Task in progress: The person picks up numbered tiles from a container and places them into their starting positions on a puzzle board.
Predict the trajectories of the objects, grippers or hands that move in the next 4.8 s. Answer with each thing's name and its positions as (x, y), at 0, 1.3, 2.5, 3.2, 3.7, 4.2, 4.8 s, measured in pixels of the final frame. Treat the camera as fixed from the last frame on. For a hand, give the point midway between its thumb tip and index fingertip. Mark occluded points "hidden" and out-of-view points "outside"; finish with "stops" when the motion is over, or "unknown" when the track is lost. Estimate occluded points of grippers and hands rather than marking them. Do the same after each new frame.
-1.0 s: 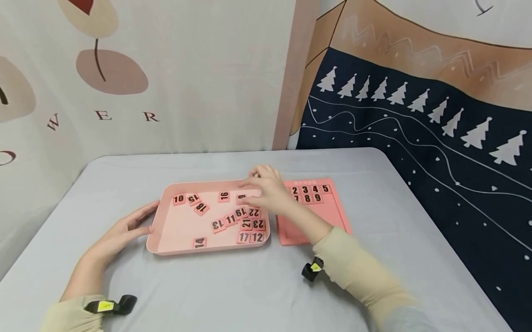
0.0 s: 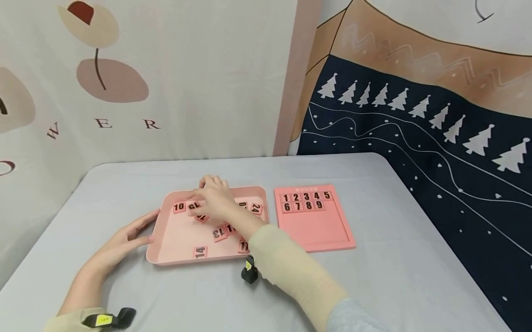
pink number 10 tile: (179, 207) (179, 208) (216, 214) (295, 208) (319, 203) (331, 203) (330, 204)
right hand: (178, 206) (174, 207) (213, 215) (291, 209) (316, 205) (328, 205) (326, 203)

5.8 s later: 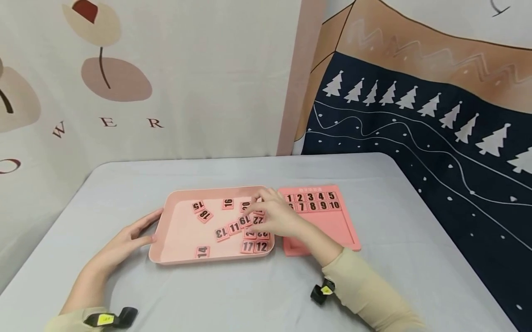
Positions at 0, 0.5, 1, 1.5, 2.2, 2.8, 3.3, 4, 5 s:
pink number 11 tile: (234, 227) (234, 226) (234, 225) (253, 222) (296, 215) (293, 220) (293, 219) hidden (293, 219)
right hand: (238, 225) (226, 229) (227, 228) (247, 223) (290, 217) (288, 221) (287, 220) (264, 233) (252, 249)

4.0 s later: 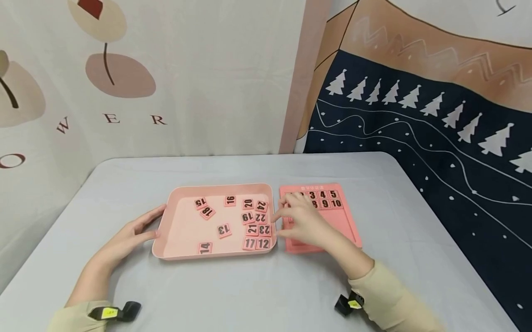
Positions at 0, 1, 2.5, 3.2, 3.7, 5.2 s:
pink number 12 tile: (263, 243) (263, 244) (291, 211) (307, 217) stops
right hand: (266, 230) (254, 246) (280, 214) (298, 218) (295, 217) (220, 227)

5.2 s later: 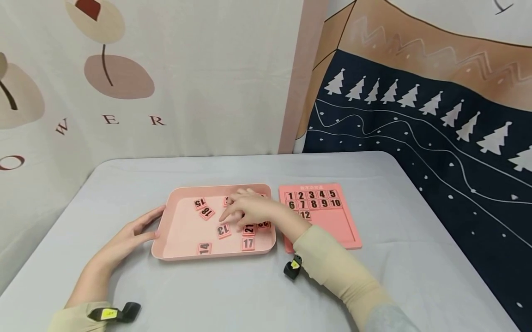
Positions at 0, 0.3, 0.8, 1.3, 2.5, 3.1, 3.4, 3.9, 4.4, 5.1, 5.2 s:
pink number 13 tile: (223, 231) (223, 231) (221, 235) (220, 246) (218, 247) (215, 244) (215, 244) (239, 224) (291, 216) (320, 216) (321, 216)
right hand: (220, 228) (216, 230) (216, 234) (215, 242) (217, 246) (214, 244) (213, 244) (234, 225) (286, 214) (315, 214) (315, 214)

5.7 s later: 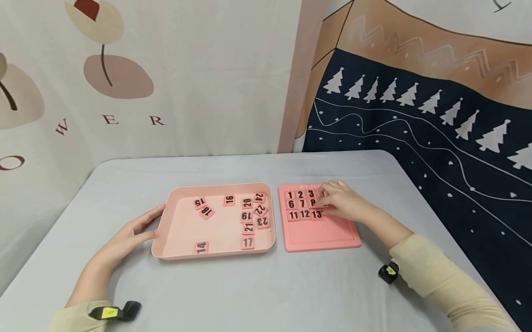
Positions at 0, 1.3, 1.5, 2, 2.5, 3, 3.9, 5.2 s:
pink number 14 tile: (201, 247) (201, 247) (201, 247) (201, 247) (201, 247) (201, 247) (204, 246) (312, 214)
right hand: (311, 212) (309, 217) (308, 216) (283, 213) (239, 227) (199, 246) (195, 247) (306, 217)

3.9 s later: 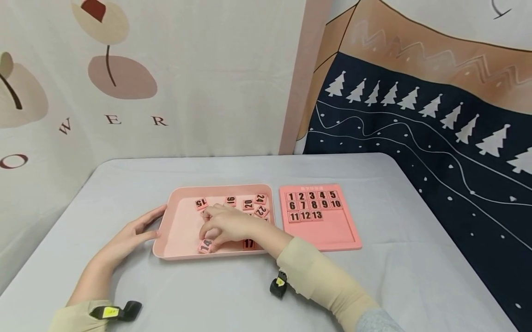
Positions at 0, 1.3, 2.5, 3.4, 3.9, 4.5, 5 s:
pink number 14 tile: (205, 246) (313, 216) (329, 214) stops
right hand: (197, 247) (307, 218) (322, 215) (281, 210) (249, 210) (209, 210) (195, 195)

